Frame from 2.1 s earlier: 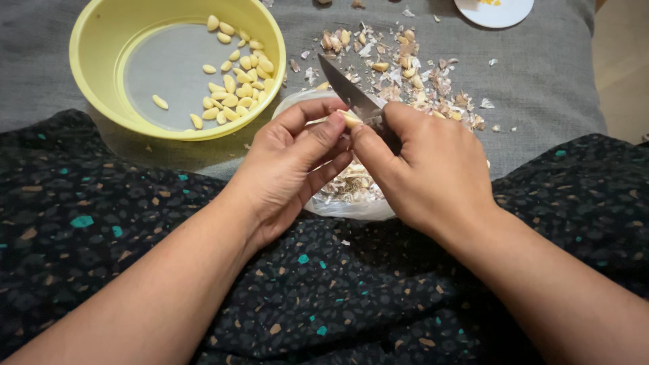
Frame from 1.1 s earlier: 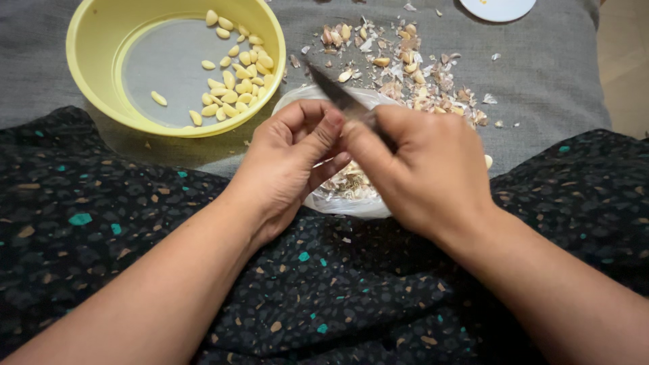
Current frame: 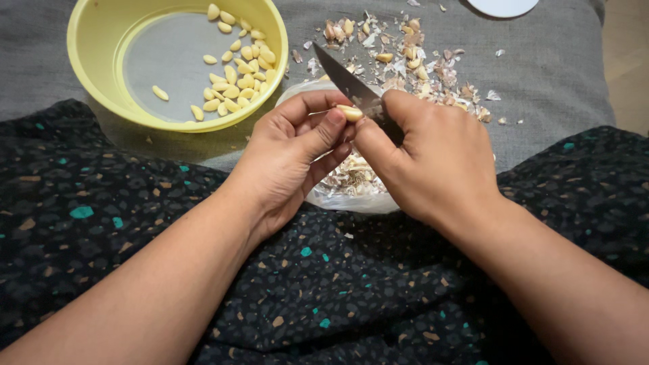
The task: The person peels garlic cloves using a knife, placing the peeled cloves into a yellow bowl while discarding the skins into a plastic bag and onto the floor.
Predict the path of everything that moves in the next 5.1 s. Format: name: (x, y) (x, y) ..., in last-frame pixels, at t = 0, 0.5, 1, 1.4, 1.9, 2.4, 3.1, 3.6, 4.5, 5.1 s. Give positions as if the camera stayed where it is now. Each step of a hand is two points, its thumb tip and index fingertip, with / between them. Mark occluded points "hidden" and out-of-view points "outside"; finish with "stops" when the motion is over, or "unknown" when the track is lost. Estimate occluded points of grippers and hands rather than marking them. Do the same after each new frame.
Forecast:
kitchen knife: (354, 88) (348, 98) (356, 89) (346, 98) (351, 93) (350, 96) (348, 99) (345, 99) (355, 90) (351, 85)
left hand: (340, 113)/(348, 102) (339, 115)/(343, 110) (336, 111)/(341, 100) (341, 114)/(345, 108) (342, 112)/(345, 107) (350, 121)/(348, 114) (346, 120)/(344, 112) (346, 120)/(345, 113) (344, 114)/(341, 109) (342, 113)/(342, 107)
right hand: (364, 127)/(400, 143) (359, 129)/(392, 147) (358, 127)/(401, 141) (353, 128)/(395, 149) stops

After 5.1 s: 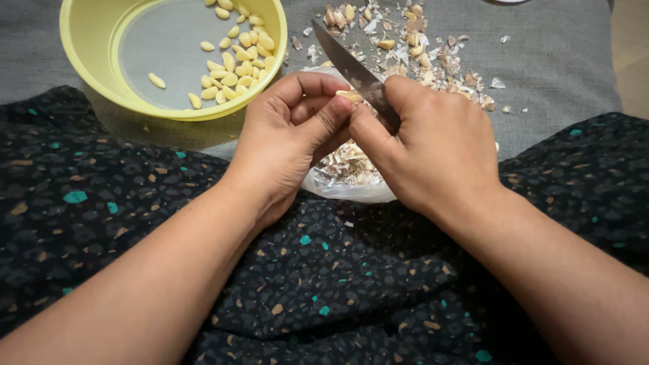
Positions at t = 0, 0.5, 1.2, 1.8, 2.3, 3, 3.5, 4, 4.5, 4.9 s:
kitchen knife: (354, 71) (352, 79) (352, 76) (330, 83) (341, 74) (330, 82) (338, 81) (343, 73) stops
left hand: (344, 100)/(345, 94) (344, 102)/(344, 97) (345, 101)/(347, 99) (336, 97)/(337, 94) (338, 99)/(339, 91) (338, 99)/(344, 93) (338, 91)/(347, 94) stops
right hand: (354, 112)/(399, 128) (352, 114)/(396, 130) (354, 114)/(400, 132) (353, 115)/(380, 123) (353, 113)/(387, 124) (348, 117)/(380, 130) (349, 114)/(381, 122) (350, 111)/(390, 123) stops

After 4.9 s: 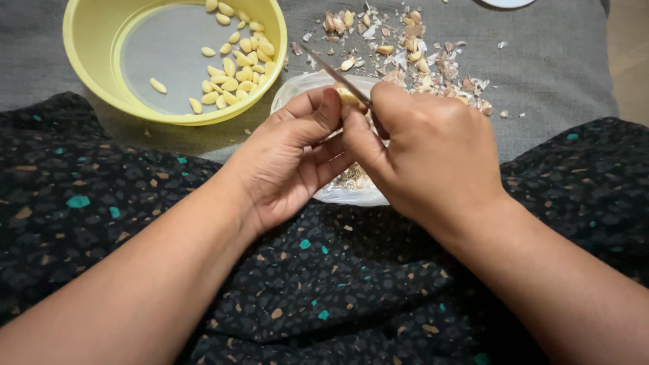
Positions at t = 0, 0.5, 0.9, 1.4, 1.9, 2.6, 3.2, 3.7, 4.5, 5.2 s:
kitchen knife: (341, 79) (334, 81) (340, 86) (336, 88) (325, 90) (345, 82) (340, 89) (340, 95) (328, 105) (333, 94)
pale garlic clove: (348, 96) (344, 99) (342, 97) (341, 98) (344, 98) (343, 97) (349, 106) (348, 108) (349, 113) (345, 110)
left hand: (333, 99)/(345, 102) (330, 102)/(338, 104) (326, 93)/(343, 106) (328, 96)/(344, 109) (331, 110)/(342, 110) (330, 102)/(329, 112) (345, 117)/(333, 118) (347, 118)/(332, 117) (345, 120)/(338, 116) (344, 118)/(332, 118)
right hand: (349, 115)/(388, 128) (346, 117)/(385, 131) (345, 116)/(384, 130) (344, 116)/(382, 135) (340, 114)/(380, 134) (352, 119)/(390, 128) (350, 123)/(389, 135) (351, 124)/(388, 137) (341, 134)/(385, 144) (352, 127)/(391, 137)

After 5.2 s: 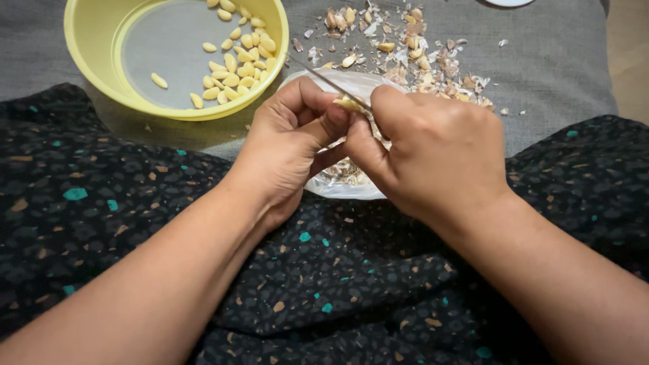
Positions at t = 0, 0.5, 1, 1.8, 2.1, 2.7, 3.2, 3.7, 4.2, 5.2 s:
kitchen knife: (337, 87) (338, 87) (340, 92) (341, 81) (328, 97) (341, 82) (328, 91) (397, 48) (370, 58) (357, 60)
pale garlic clove: (348, 103) (349, 103) (352, 100) (355, 103) (352, 106) (354, 106) (349, 99) (321, 74) (331, 77) (355, 97)
left hand: (346, 112)/(335, 112) (348, 114)/(333, 117) (347, 112)/(334, 113) (349, 116)/(340, 115) (348, 116)/(338, 114) (354, 115)/(356, 104) (349, 110)/(345, 94) (326, 82)/(320, 65) (323, 84)/(332, 66) (349, 103)/(355, 84)
right hand: (355, 121)/(395, 132) (351, 121)/(394, 130) (352, 121)/(392, 132) (354, 122)/(399, 127) (348, 129)/(386, 138) (353, 124)/(393, 129) (353, 122)/(391, 137) (371, 109)/(406, 113) (379, 97)/(392, 89) (355, 113)/(391, 121)

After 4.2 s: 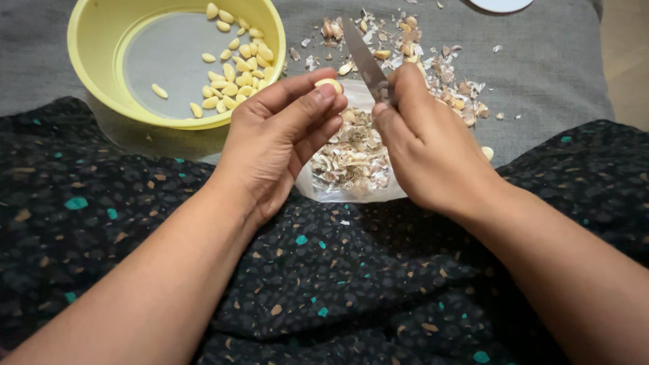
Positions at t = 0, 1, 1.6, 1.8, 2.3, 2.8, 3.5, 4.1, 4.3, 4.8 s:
kitchen knife: (368, 67) (355, 69) (353, 63) (351, 65) (343, 73) (371, 66) (362, 88) (384, 69) (383, 67) (450, 22)
pale garlic clove: (330, 85) (354, 105) (357, 105) (357, 104) (355, 102) (334, 92) (294, 92) (192, 36) (168, 40) hidden
left hand: (323, 92)/(331, 74) (348, 110)/(353, 92) (350, 112)/(356, 94) (350, 111)/(355, 95) (351, 105)/(355, 100) (335, 98)/(336, 82) (294, 96)/(289, 84) (187, 43)/(182, 24) (177, 84)/(150, 21) (289, 86)/(267, 20)
right hand: (377, 105)/(390, 96) (354, 120)/(390, 127) (355, 115)/(385, 124) (356, 116)/(382, 125) (357, 118)/(378, 133) (408, 71)/(385, 123) (382, 91)/(414, 119) (384, 114)/(423, 111) (383, 114)/(418, 114) (444, 87)/(449, 54)

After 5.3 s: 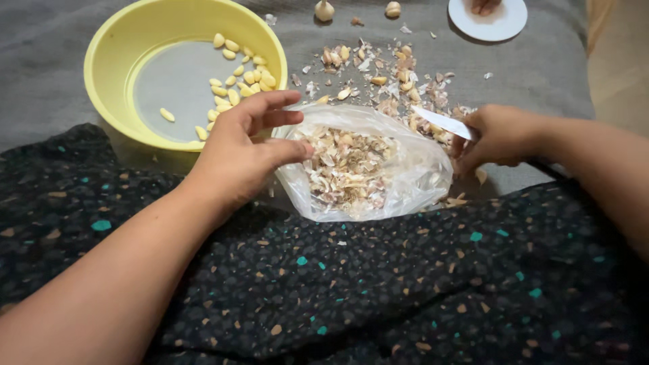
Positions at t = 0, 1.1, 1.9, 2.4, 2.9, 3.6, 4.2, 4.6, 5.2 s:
kitchen knife: (450, 125) (468, 61) (424, 109) (456, 79) (418, 91) (355, 101) (348, 114) (343, 126) (342, 125)
small brownish garlic clove: hidden hidden hidden (447, 111) (363, 132) (355, 137) (361, 143) (359, 153) (352, 148)
left hand: (307, 152)/(299, 96) (339, 158)/(343, 143) (338, 165)/(345, 145) (343, 161)/(351, 142) (358, 140)/(363, 130) (346, 143)/(360, 135) (347, 144)/(364, 144) (344, 151)/(360, 157) (344, 146)/(354, 151)
right hand: (467, 174)/(464, 160) (465, 117)/(467, 99) (427, 141)/(441, 131) (450, 120)/(452, 122) (371, 148)/(372, 142) (376, 130)/(382, 119) (359, 148)/(391, 152) (360, 160)/(389, 156) (361, 152)/(384, 155)

